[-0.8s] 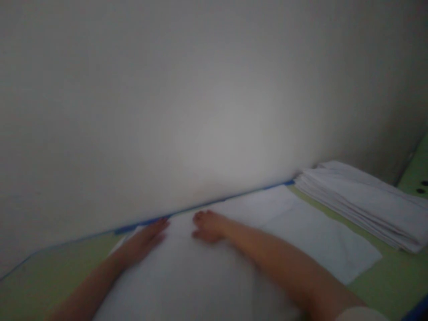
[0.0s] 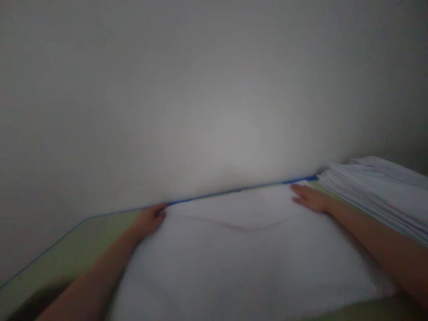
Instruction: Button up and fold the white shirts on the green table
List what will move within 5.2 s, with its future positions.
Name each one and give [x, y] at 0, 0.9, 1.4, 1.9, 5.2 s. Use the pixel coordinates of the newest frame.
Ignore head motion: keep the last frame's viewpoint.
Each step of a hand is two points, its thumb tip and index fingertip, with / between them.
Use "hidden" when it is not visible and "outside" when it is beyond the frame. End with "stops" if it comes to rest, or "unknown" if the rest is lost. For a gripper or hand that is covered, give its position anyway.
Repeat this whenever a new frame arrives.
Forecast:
white shirt: [244, 251] [245, 251] [241, 259] [245, 270] [238, 241]
left hand: [167, 213]/[168, 206] [161, 210]/[163, 212] [159, 215]/[163, 210] outside/[139, 312] [140, 273]/[151, 246]

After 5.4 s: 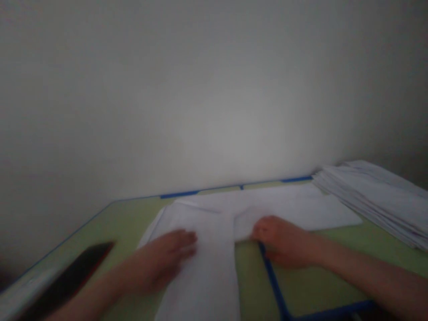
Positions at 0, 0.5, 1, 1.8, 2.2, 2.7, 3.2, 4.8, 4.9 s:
white shirt: [237, 219] [237, 218] [237, 220] [249, 214] [249, 214] [248, 215] [251, 215] [250, 217] [247, 217]
left hand: [175, 266]/[194, 251] [178, 258]/[192, 254] [207, 220]/[201, 194] [247, 167]/[245, 163] [243, 153]/[240, 154] [237, 156]/[232, 156] [212, 206]/[216, 198] [163, 250]/[172, 246] [163, 250]/[172, 246]
right hand: [271, 257]/[256, 243] outside unknown

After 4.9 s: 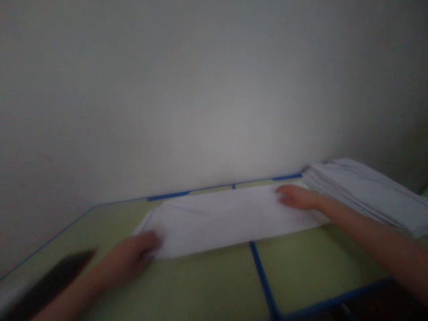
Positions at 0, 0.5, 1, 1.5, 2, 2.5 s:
left hand: [148, 257]/[158, 252] [147, 252]/[152, 253] [133, 262]/[139, 264] [190, 236]/[185, 234] [190, 250]/[206, 228] [188, 250]/[201, 231]
right hand: [283, 202]/[276, 194] [251, 199]/[250, 199] [264, 199]/[267, 201] [236, 201]/[235, 202] [217, 236]/[213, 211] [282, 218]/[274, 201]

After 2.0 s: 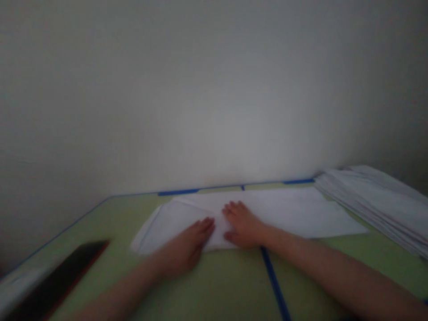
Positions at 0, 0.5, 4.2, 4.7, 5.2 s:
white shirt: [251, 218] [244, 218] [242, 227] [244, 225] [266, 218]
right hand: [228, 236]/[223, 211] [294, 223]/[286, 205] [200, 286]/[197, 249] [313, 209]/[311, 203] [338, 214]/[348, 219]

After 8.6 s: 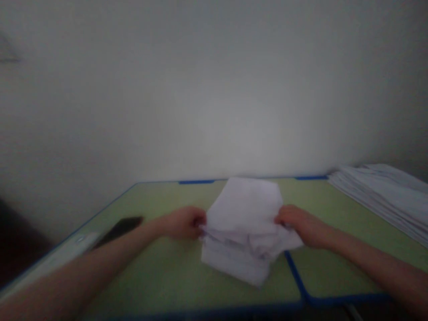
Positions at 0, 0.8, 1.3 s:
white shirt: [246, 225] [259, 233] [261, 234]
left hand: [201, 233]/[203, 231] [212, 251]/[209, 249] [243, 215]/[246, 207]
right hand: [282, 235]/[278, 232] [311, 253]/[301, 251] [277, 224]/[267, 215]

